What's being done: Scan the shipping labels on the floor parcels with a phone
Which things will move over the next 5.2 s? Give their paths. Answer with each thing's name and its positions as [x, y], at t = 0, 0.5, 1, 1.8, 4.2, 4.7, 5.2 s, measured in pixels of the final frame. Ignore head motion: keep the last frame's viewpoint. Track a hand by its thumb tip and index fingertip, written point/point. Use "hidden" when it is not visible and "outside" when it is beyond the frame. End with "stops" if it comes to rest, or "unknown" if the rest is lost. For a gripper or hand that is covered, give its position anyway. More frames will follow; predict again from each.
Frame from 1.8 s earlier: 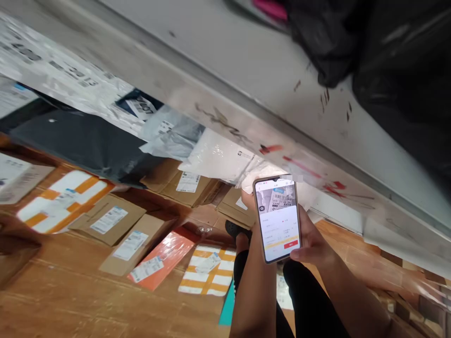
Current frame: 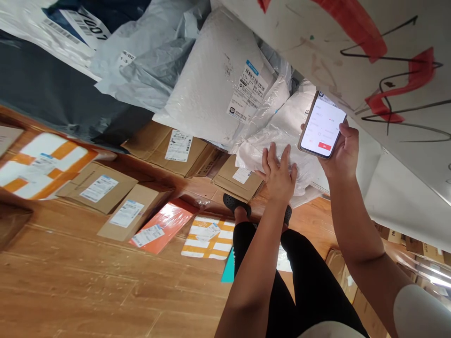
smartphone: hidden hidden [318, 131] [307, 152] hidden hidden hidden

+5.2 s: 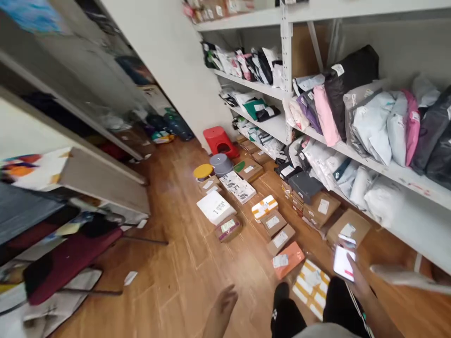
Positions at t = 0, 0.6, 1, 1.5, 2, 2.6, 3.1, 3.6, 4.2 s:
smartphone: hidden [303, 289] outside outside outside [200, 272] [235, 244] [255, 255] outside
left hand: [241, 292]/[239, 291] [290, 280]/[307, 272] outside outside outside [172, 283]/[215, 253] [214, 258]/[235, 247] [252, 249]/[260, 251] [323, 310]/[320, 307]

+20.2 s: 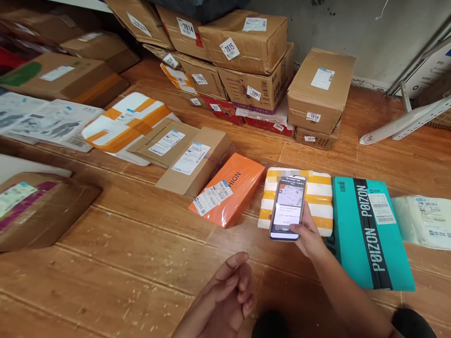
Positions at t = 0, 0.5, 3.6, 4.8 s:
smartphone: [288, 207] [288, 218] hidden [200, 215]
right hand: [287, 226]/[295, 193] [290, 240]/[294, 200] unknown

